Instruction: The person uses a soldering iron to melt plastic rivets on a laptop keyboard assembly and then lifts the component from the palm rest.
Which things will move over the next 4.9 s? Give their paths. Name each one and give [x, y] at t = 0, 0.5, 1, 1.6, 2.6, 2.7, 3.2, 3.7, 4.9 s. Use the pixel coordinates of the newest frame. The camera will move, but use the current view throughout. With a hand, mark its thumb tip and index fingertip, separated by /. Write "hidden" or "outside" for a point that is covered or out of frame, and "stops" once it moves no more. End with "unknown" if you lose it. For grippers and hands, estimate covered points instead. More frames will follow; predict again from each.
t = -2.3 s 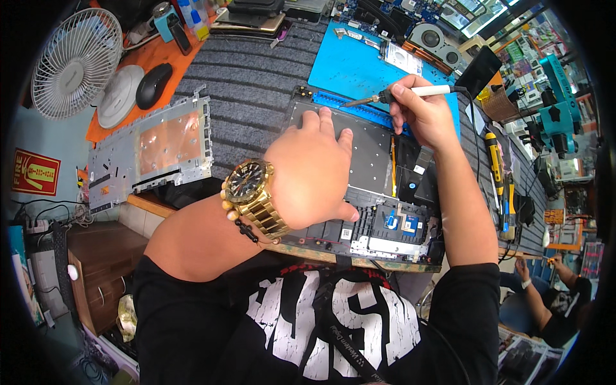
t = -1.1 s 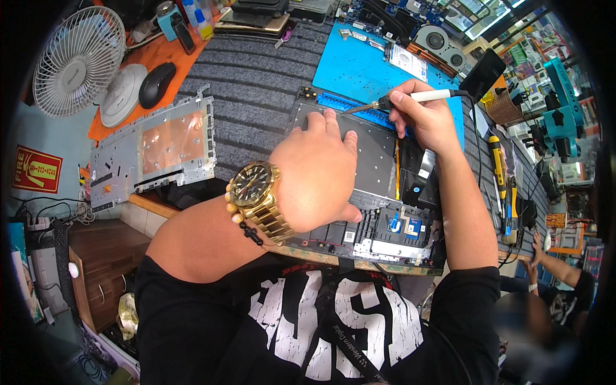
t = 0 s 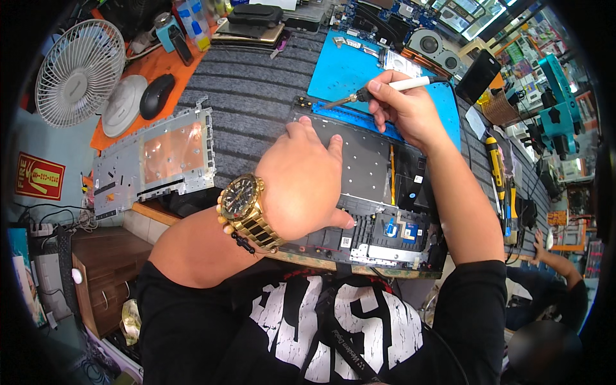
white-handled soldering iron: [373, 91] [371, 97] [370, 97] [385, 85] [355, 89] [355, 89] [355, 89] [354, 89] [525, 177]
right hand: [369, 84]/[369, 88] [362, 89]/[366, 96] [362, 89]/[366, 96] [385, 74]/[383, 83] [343, 84]/[349, 92] [343, 84]/[348, 92] [342, 84]/[348, 93] [342, 84]/[347, 92] [539, 182]/[529, 169]

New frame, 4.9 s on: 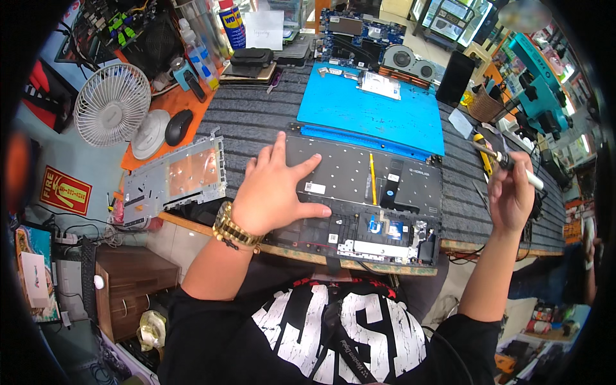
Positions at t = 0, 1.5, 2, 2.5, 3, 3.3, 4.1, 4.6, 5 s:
white-handled soldering iron: [507, 162] [474, 241] [470, 237] [480, 266] [517, 271] [530, 273] [510, 263] [503, 239] [497, 202]
laptop palm rest with keyboard assembly: [356, 191] [356, 191] [356, 191] [352, 197] [315, 197] [305, 159] [341, 180] [340, 183] [345, 188]
left hand: [324, 215]/[316, 159] [298, 245]/[325, 247] [311, 254]/[333, 255] [325, 242]/[353, 235] [254, 237]/[279, 216] [219, 138]/[250, 136] [348, 124]/[338, 130] [347, 138]/[325, 126] [353, 139]/[338, 131]
right hand: [523, 163]/[511, 152] [482, 242]/[475, 232] [480, 235]/[471, 227] [494, 267]/[485, 255] [526, 279]/[524, 267] [537, 281]/[539, 268] [518, 268]/[515, 253] [511, 242]/[506, 231] [505, 205]/[498, 195]

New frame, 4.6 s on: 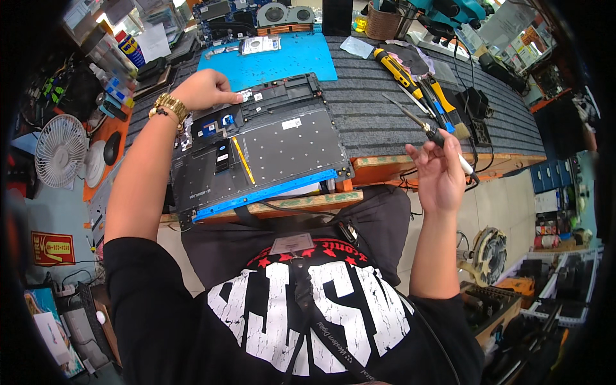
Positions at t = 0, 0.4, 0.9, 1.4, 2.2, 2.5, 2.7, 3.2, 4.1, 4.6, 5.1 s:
white-handled soldering iron: [440, 141] [420, 106] [414, 108] [409, 116] [396, 144] [395, 144] [395, 144] [394, 144] [398, 141] [412, 131] [393, 142]
left hand: [240, 101]/[223, 99] [241, 99]/[231, 99] [325, 195]/[335, 166] [318, 183]/[337, 164] stops
right hand: [452, 141]/[440, 131] [430, 105]/[419, 99] [421, 105]/[411, 100] [416, 112]/[408, 109] [395, 134]/[394, 139] [394, 132]/[393, 139] [393, 132]/[392, 139] [392, 132]/[392, 138] [402, 129]/[400, 134] [419, 121]/[412, 125] [392, 131]/[391, 137]

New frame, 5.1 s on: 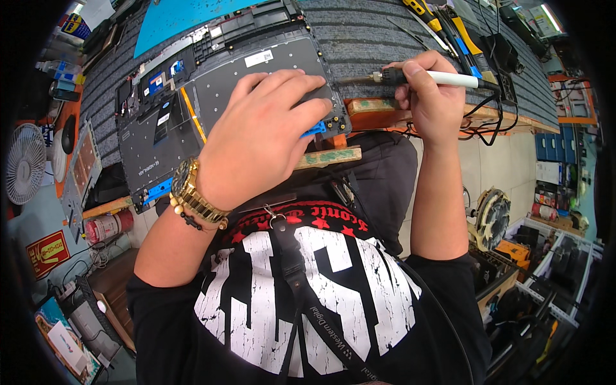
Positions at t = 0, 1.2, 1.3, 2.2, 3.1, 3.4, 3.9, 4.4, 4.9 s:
white-handled soldering iron: [404, 77] [404, 76] [408, 76] [401, 49] [390, 53] [390, 53] [403, 52] [417, 40] [379, 27]
left hand: [305, 133]/[326, 105] [304, 133]/[325, 104] [304, 133]/[325, 104] [321, 140]/[318, 77] [327, 136]/[317, 69] [327, 135]/[317, 68] [328, 135]/[317, 67] [329, 142]/[315, 73] [336, 132]/[306, 53]
right hand: [404, 62]/[402, 70] [403, 62]/[402, 69] [409, 62]/[407, 68] [400, 38]/[398, 44] [384, 43]/[383, 48] [384, 41]/[384, 48] [404, 39]/[401, 44] [422, 33]/[418, 35] [372, 12]/[375, 23]

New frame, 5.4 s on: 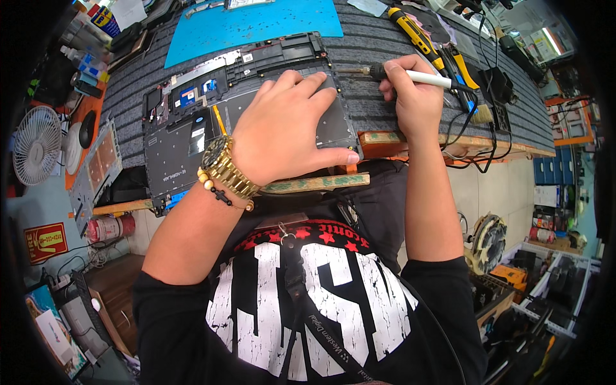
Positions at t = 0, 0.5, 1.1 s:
white-handled soldering iron: [390, 73] [411, 65] [372, 17]
right hand: [384, 62]/[385, 69] [407, 52]/[404, 58] [362, 9]/[364, 14]

